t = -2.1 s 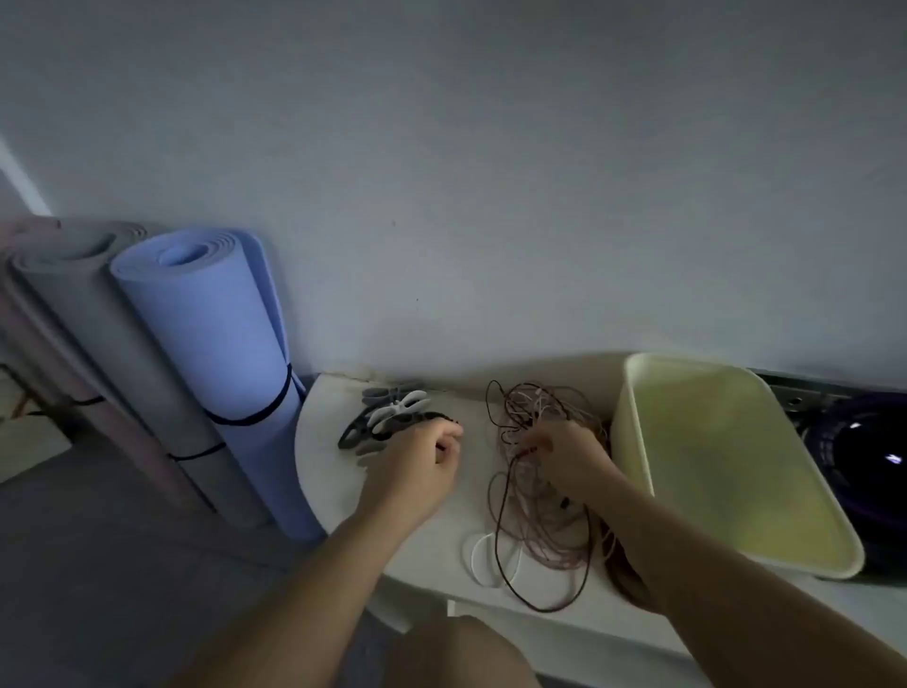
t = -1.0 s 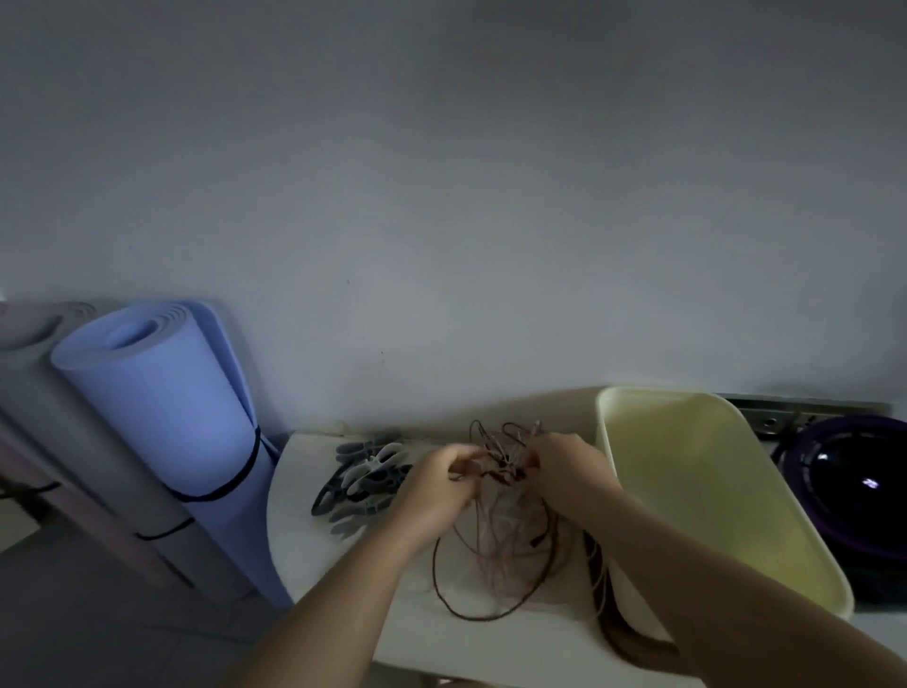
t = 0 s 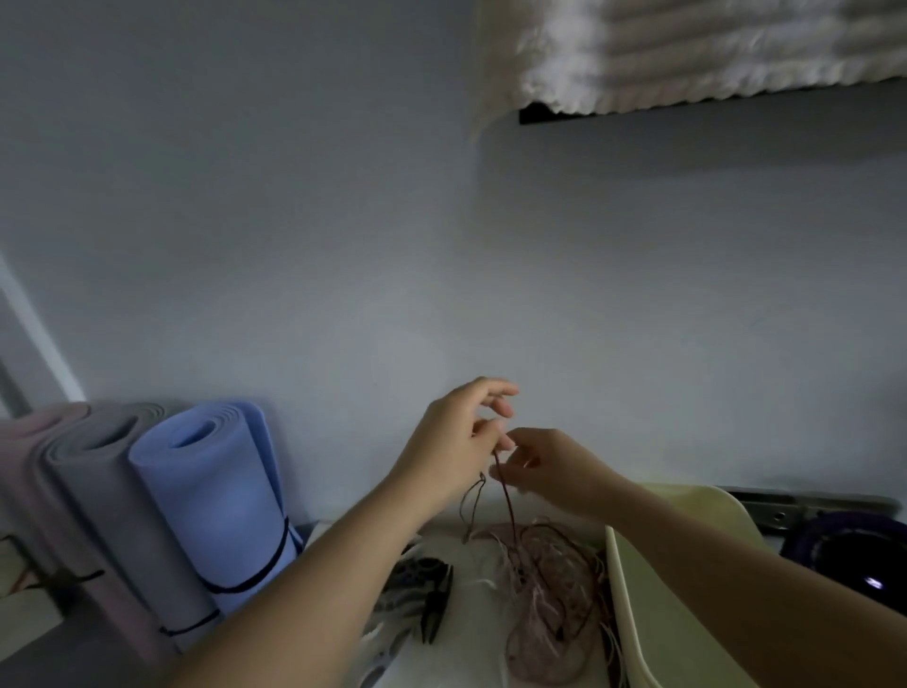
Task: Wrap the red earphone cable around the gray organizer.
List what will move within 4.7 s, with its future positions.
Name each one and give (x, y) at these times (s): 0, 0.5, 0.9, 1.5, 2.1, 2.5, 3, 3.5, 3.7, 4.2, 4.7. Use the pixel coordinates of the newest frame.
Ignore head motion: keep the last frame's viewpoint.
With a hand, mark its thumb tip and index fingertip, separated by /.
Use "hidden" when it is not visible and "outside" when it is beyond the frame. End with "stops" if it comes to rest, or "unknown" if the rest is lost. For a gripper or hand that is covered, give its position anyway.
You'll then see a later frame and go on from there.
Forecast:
red wired earphones: (507, 496) (471, 390) (444, 415) (421, 363) (465, 464) (494, 484) (532, 452) (496, 444) (419, 441) (343, 492) (288, 514)
left hand: (496, 413)/(520, 385) (384, 290)/(419, 253) (363, 264)/(408, 231) (228, 200)/(257, 143) (383, 379)/(411, 367) (468, 410)/(470, 390) (566, 392)/(552, 371) (466, 377)/(478, 395) (343, 341)/(368, 356) (347, 442)/(364, 420) (281, 453)/(299, 461)
right hand: (488, 466)/(487, 459) (517, 440)/(508, 438) (533, 432)/(528, 444) (519, 441)/(522, 470) (555, 351)/(544, 373) (524, 369)/(520, 394) (492, 322)/(499, 344) (497, 324)/(500, 334) (453, 303)/(455, 320) (274, 338)/(264, 347) (370, 496)/(366, 484)

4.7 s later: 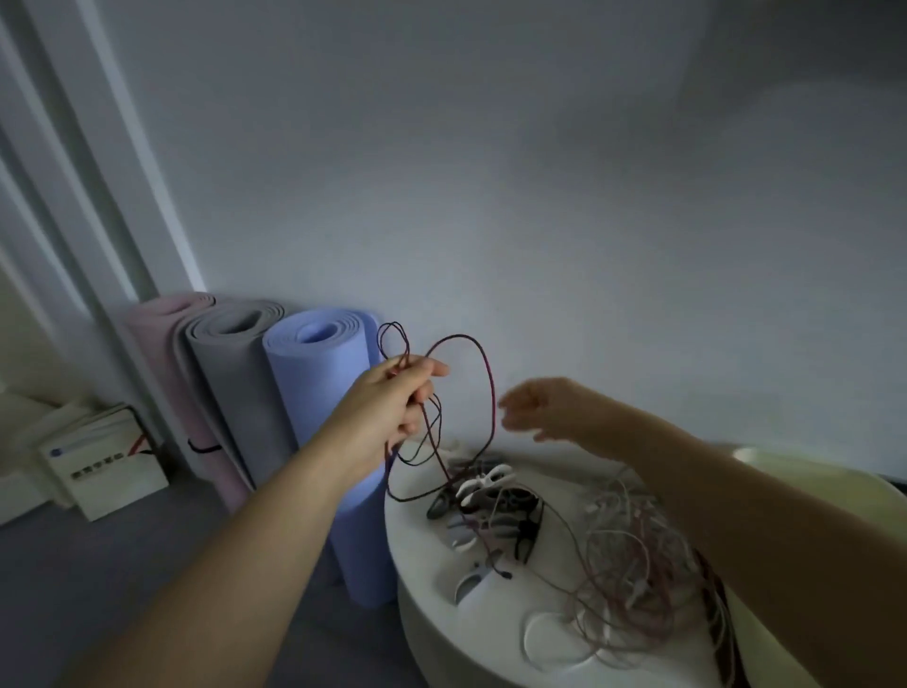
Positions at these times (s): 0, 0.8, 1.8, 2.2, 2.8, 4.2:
red wired earphones: (432, 423) (467, 443) (466, 389) (478, 420) (512, 460) (499, 401)
left hand: (427, 363)/(446, 373) (462, 381)/(481, 390) (443, 314)/(468, 316) (411, 330)/(429, 338) (467, 386)/(468, 390) (426, 452)/(415, 472)
right hand: (503, 422)/(494, 410) (612, 457)/(603, 450) (518, 305)/(504, 321) (601, 221)/(586, 226) (602, 380)/(595, 399) (529, 230)/(505, 259)

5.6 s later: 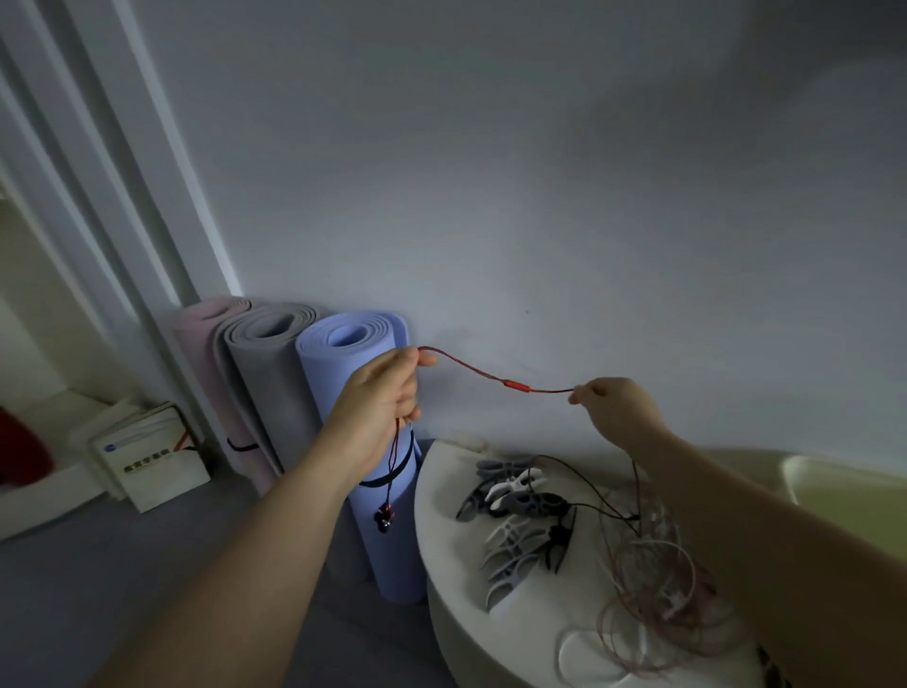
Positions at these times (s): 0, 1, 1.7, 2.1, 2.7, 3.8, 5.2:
red wired earphones: (507, 384) (470, 446) (481, 436) (516, 432) (546, 377) (541, 412) (535, 359)
gray cable organizer: (519, 539) (490, 554) (511, 426) (511, 348) (489, 275) (513, 337) (547, 425)
left hand: (408, 349)/(435, 363) (446, 379)/(466, 373) (461, 367)/(481, 363) (475, 328)/(510, 347) (463, 262)/(503, 294) (504, 290)/(516, 331) (540, 419)/(547, 411)
right hand: (579, 387)/(568, 401) (495, 550)/(485, 539) (514, 410)/(516, 402) (526, 330)/(521, 328) (519, 342)/(509, 358) (508, 280)/(503, 290) (577, 217)/(578, 228)

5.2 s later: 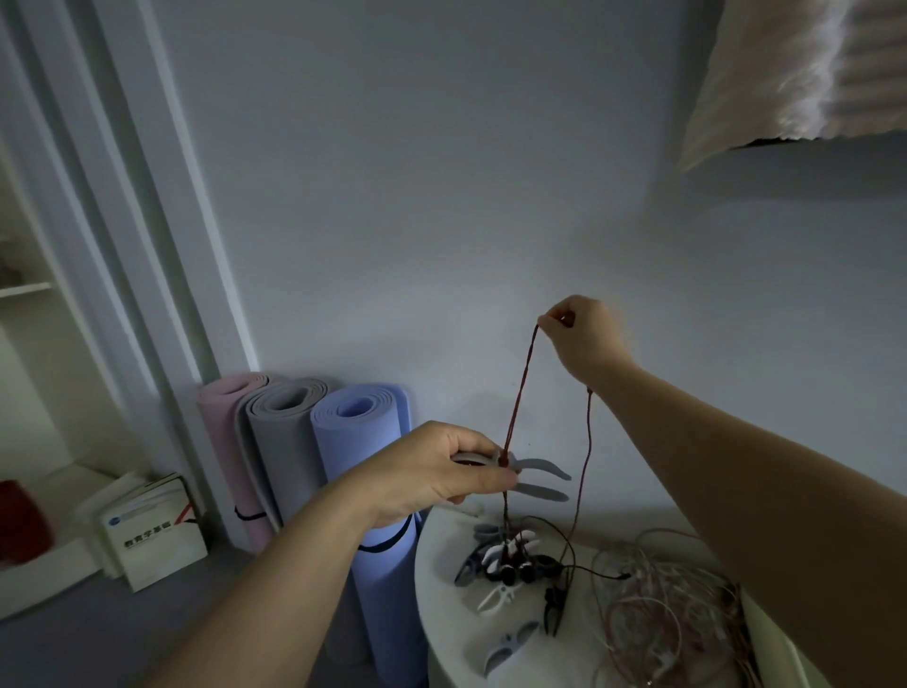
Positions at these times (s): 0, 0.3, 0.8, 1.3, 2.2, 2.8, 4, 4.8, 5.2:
red wired earphones: (514, 426) (507, 484) (497, 487) (503, 475) (453, 479) (474, 476) (481, 462) (477, 473) (482, 475)
gray cable organizer: (510, 475) (500, 461) (486, 445) (484, 457) (451, 413) (465, 419) (471, 412) (473, 419) (480, 423)
left hand: (516, 475)/(522, 468) (508, 455)/(508, 456) (489, 440)/(488, 443) (492, 456)/(493, 452) (452, 402)/(458, 412) (464, 404)/(475, 413) (469, 400)/(490, 404) (474, 404)/(489, 414) (484, 409)/(495, 412)
right hand: (544, 310)/(546, 318) (522, 393)/(520, 392) (470, 401)/(480, 440) (454, 379)/(479, 402) (466, 421)/(452, 443) (478, 428)/(472, 417) (482, 429)/(484, 410) (480, 438)/(480, 417) (482, 441)/(483, 418)

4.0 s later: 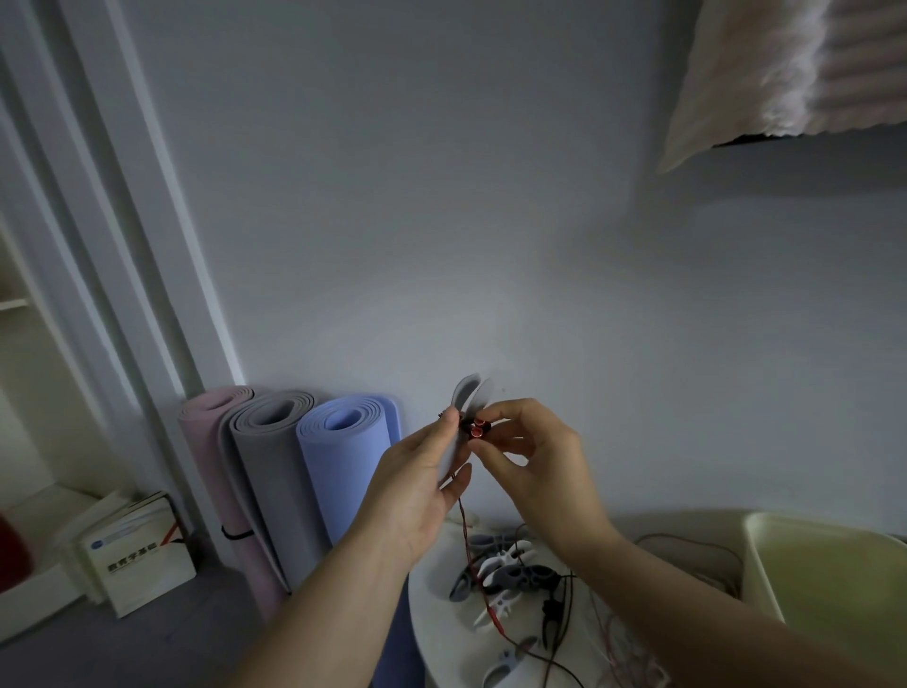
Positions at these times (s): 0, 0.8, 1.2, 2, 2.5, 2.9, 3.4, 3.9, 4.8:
red wired earphones: (471, 475) (467, 487) (471, 489) (475, 485) (478, 496) (503, 532) (518, 527) (498, 482) (484, 431)
gray cable organizer: (459, 423) (461, 431) (469, 434) (475, 435) (477, 451) (501, 481) (515, 500) (462, 447) (470, 415)
left hand: (457, 410)/(478, 414) (462, 415)/(478, 425) (473, 419)/(483, 422) (477, 421)/(486, 427) (481, 444)/(492, 446) (498, 491)/(478, 465) (528, 512)/(491, 470) (469, 444)/(474, 429) (465, 404)/(464, 399)
right hand: (470, 441)/(472, 421) (469, 450)/(468, 428) (471, 453)/(471, 429) (480, 451)/(470, 420) (537, 397)/(522, 391) (491, 425)/(474, 471) (489, 448)/(491, 439) (485, 457)/(482, 477) (480, 417)/(487, 411)

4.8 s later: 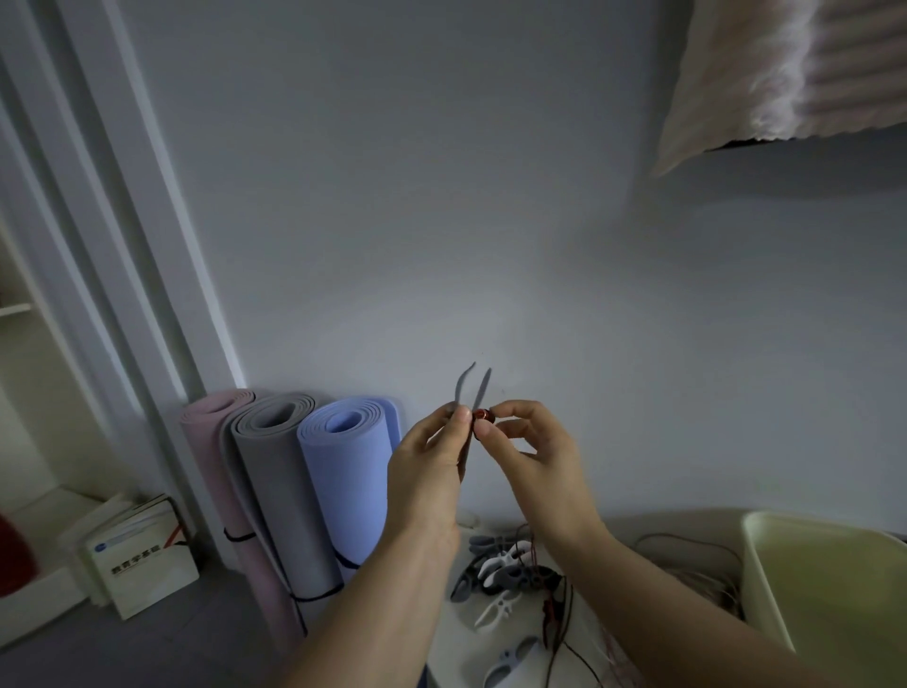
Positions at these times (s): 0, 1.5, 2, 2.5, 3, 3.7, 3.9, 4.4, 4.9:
red wired earphones: (482, 433) (498, 432) (463, 441) (513, 449) (527, 452) (457, 418) (458, 419) (509, 438) (532, 427)
gray cable organizer: (468, 417) (463, 421) (446, 428) (482, 449) (503, 446) (441, 409) (440, 412) (486, 437) (509, 413)
left hand: (463, 406)/(461, 402) (465, 417)/(473, 411) (444, 421)/(447, 418) (487, 444)/(488, 430) (506, 448)/(511, 424) (445, 412)/(454, 399) (439, 412)/(446, 401) (485, 440)/(491, 415) (493, 430)/(504, 388)
right hand: (477, 420)/(484, 413) (506, 422)/(498, 429) (469, 466)/(470, 479) (489, 395)/(496, 394) (499, 379)/(514, 395) (477, 448)/(472, 460) (474, 455)/(465, 459) (483, 377)/(492, 382) (486, 384)/(516, 415)

